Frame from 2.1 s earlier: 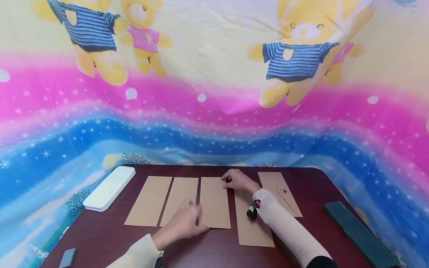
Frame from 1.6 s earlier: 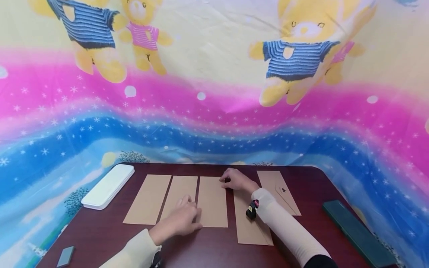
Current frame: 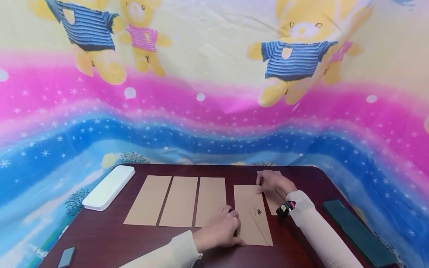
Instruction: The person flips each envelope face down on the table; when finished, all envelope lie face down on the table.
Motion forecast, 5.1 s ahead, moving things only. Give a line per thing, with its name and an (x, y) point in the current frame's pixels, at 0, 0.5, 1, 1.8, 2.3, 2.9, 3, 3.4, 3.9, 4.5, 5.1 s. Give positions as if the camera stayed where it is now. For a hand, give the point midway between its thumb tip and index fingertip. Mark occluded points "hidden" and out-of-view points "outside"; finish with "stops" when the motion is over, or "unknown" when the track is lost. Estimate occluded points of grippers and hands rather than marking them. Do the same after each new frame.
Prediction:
brown paper envelope: (251, 214) (251, 213) (249, 206) (244, 202) (244, 202) (244, 202) (244, 202) (244, 201) (246, 199) (248, 198) (245, 201)
left hand: (242, 243) (241, 242) (246, 230) (248, 215) (256, 217) (256, 217) (256, 217) (255, 217) (250, 214) (243, 217) (237, 225)
right hand: (260, 189) (261, 186) (253, 176) (242, 172) (241, 171) (239, 183) (239, 184) (240, 184) (249, 176) (254, 173) (250, 182)

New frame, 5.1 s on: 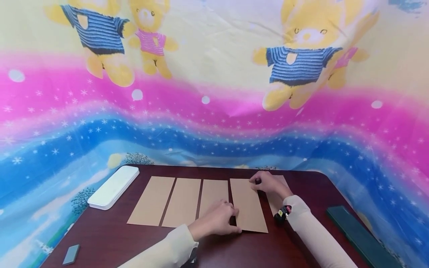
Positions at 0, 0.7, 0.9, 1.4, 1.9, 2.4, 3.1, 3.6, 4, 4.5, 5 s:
brown paper envelope: (278, 197) (278, 197) (278, 197) (280, 196) (280, 205) (283, 208) (282, 208) (284, 206) (283, 202) (279, 200) (280, 200)
left hand: (240, 227) (242, 225) (256, 220) (281, 224) (277, 228) (280, 234) (277, 233) (280, 231) (285, 222) (288, 214) (295, 211)
right hand: (253, 185) (265, 179) (278, 177) (284, 178) (287, 185) (287, 188) (287, 186) (288, 180) (283, 174) (276, 170) (275, 170)

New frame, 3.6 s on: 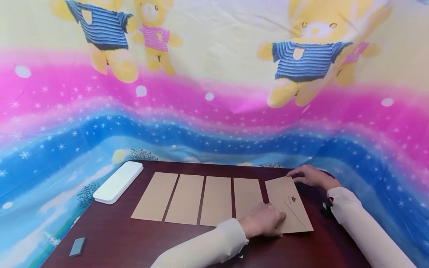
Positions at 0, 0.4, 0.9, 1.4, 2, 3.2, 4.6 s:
brown paper envelope: (288, 205) (287, 201) (283, 198) (283, 198) (283, 197) (287, 197) hidden
left hand: (284, 230) (288, 221) (291, 213) (299, 210) (299, 212) (286, 216) unknown
right hand: (292, 179) (287, 172) (280, 168) (279, 168) (275, 180) (291, 174) unknown

